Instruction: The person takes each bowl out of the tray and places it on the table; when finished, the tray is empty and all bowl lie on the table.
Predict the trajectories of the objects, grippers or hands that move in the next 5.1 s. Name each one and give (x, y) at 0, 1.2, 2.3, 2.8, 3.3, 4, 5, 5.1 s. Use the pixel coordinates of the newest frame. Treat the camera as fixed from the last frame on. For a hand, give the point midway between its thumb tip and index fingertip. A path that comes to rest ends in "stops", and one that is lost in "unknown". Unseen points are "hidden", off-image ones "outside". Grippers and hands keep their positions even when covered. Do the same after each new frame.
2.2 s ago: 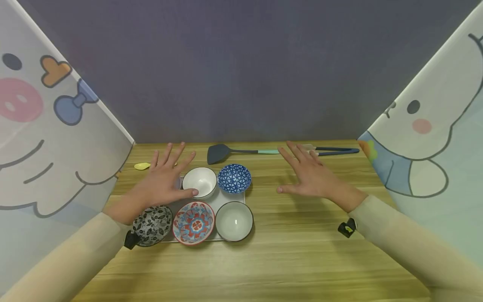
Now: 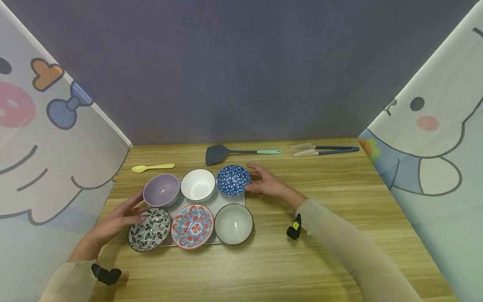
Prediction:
blue patterned bowl: (233, 180) (233, 180) (238, 176) (253, 176) (278, 171) (308, 174) (339, 176) (343, 176)
white bowl with thin dark rim: (198, 185) (198, 185) (205, 185) (213, 185) (225, 185) stops
purple bowl: (162, 190) (162, 190) (168, 192) (178, 191) (189, 190) stops
left hand: (139, 205) (137, 206) (143, 204) (153, 201) (166, 198) (157, 198) (145, 201) (145, 203)
right hand: (245, 177) (243, 179) (251, 174) (268, 174) (294, 171) (327, 175) (360, 181) (364, 182)

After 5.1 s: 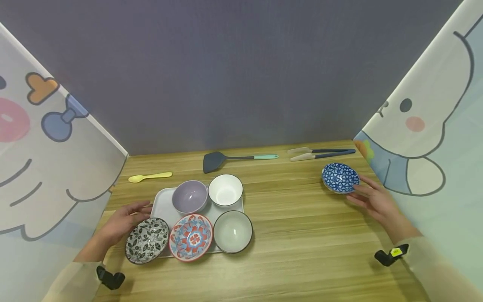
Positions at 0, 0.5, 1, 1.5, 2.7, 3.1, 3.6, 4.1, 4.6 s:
blue patterned bowl: (340, 178) (351, 178) stops
right hand: (361, 183) (374, 182) (376, 185) (375, 185) (267, 183) (248, 183) (236, 186) stops

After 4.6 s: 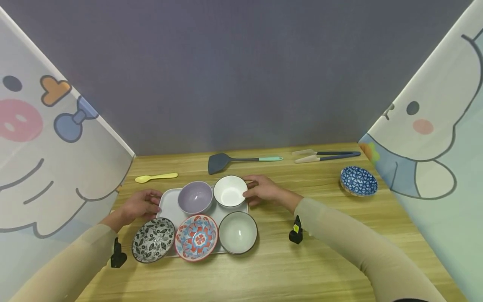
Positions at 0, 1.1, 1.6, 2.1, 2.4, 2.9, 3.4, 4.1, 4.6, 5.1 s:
white bowl with thin dark rim: (231, 191) (232, 188) (246, 181) (277, 178) (295, 179) (310, 182) (314, 184) stops
right hand: (241, 189) (245, 184) (260, 178) (293, 175) (312, 179) (329, 183) (333, 186) (332, 188) (337, 185) (322, 168)

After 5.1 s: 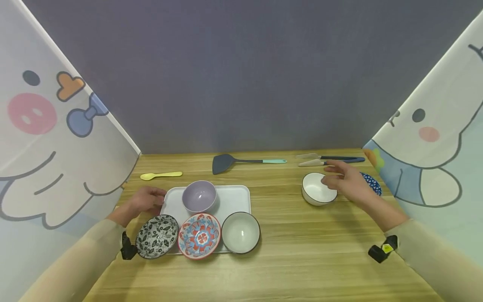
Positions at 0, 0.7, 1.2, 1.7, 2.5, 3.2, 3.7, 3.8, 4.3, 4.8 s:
purple bowl: (199, 196) (199, 196) (199, 196) (199, 196) (199, 197) (200, 197) (207, 192) (211, 191) (236, 182) (255, 184)
right hand: (326, 171) (248, 185) (220, 192) (213, 195) (209, 196) (211, 196) (220, 190) (223, 188) (249, 181) (271, 183)

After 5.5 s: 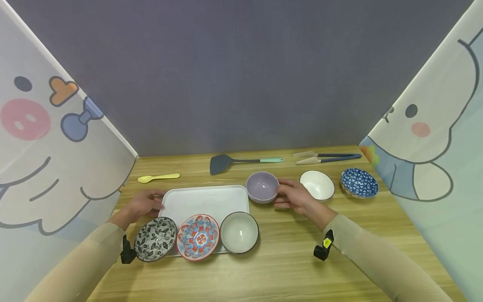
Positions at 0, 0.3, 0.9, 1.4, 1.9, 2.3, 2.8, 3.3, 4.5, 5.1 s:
gray-white bowl with brown rim: (239, 232) (239, 232) (239, 232) (239, 232) (239, 232) (239, 232) (239, 232) (239, 232) (240, 235) (261, 220)
right hand: (278, 188) (277, 189) (278, 189) (280, 195) (262, 217) (255, 225) (249, 232) (249, 234) (251, 231) (278, 216)

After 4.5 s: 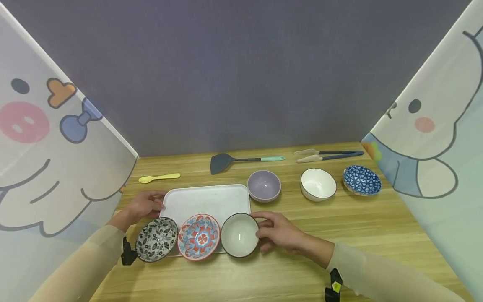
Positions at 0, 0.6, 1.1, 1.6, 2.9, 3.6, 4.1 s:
gray-white bowl with brown rim: (241, 235) (262, 219) (305, 214) (344, 215) (375, 224) stops
right hand: (252, 230) (279, 216) (324, 212) (368, 218) (405, 233) (403, 228) (391, 199)

